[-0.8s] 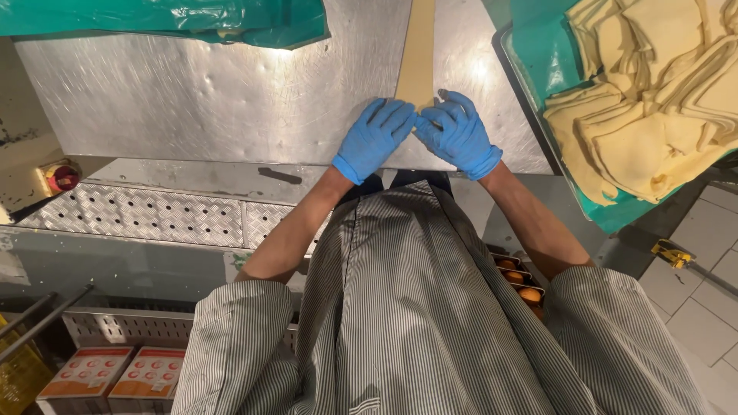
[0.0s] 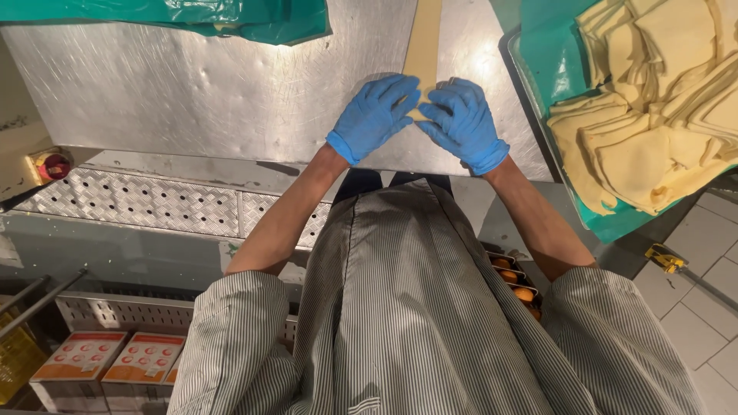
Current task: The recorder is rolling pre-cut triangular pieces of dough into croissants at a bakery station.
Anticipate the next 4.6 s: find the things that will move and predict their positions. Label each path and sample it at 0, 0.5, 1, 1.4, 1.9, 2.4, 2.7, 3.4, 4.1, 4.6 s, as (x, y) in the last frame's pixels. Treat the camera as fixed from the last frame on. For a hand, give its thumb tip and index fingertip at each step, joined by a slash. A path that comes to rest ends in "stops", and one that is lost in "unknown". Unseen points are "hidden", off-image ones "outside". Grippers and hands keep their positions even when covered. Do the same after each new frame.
triangular croissant dough piece: (422, 71) (423, 68) (429, 64) (420, 72) (436, 124) (429, 164) (436, 178) (442, 178) (446, 181) (448, 178)
left hand: (408, 122)/(415, 95) (414, 111)/(419, 80) (412, 95)/(434, 62) (404, 83)/(406, 59) (411, 140)/(421, 103) (414, 186)/(423, 138) (418, 194)/(427, 151) (420, 203)/(434, 156) (426, 199)/(441, 157) (432, 198)/(446, 155)
right hand: (418, 124)/(424, 106) (421, 115)/(428, 93) (423, 103)/(436, 69) (426, 101)/(422, 51) (457, 139)/(463, 117) (447, 193)/(458, 162) (454, 189)/(469, 170) (459, 193)/(470, 170) (467, 198)/(477, 174) (472, 200)/(481, 178)

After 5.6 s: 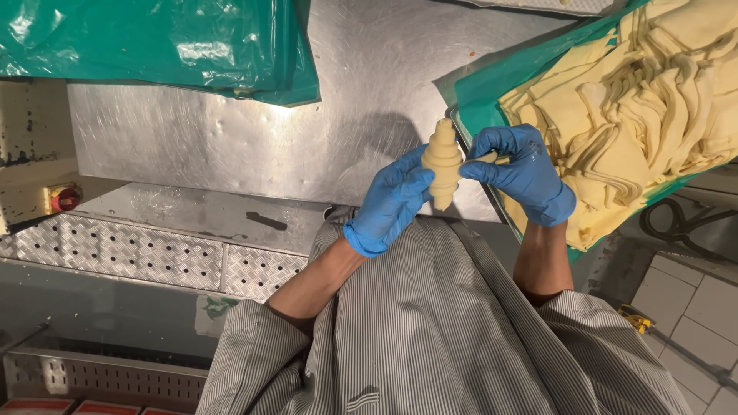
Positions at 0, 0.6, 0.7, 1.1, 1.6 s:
triangular croissant dough piece: (443, 163) (442, 161) (438, 163) (443, 164) (388, 113)
left hand: (428, 177)/(437, 148) (433, 180)/(440, 146) (434, 180)/(441, 149) (443, 183)/(448, 146) (392, 132)/(388, 94)
right hand: (462, 175)/(475, 164) (461, 173)/(474, 163) (459, 173)/(472, 165) (466, 164)/(476, 160) (404, 82)/(396, 84)

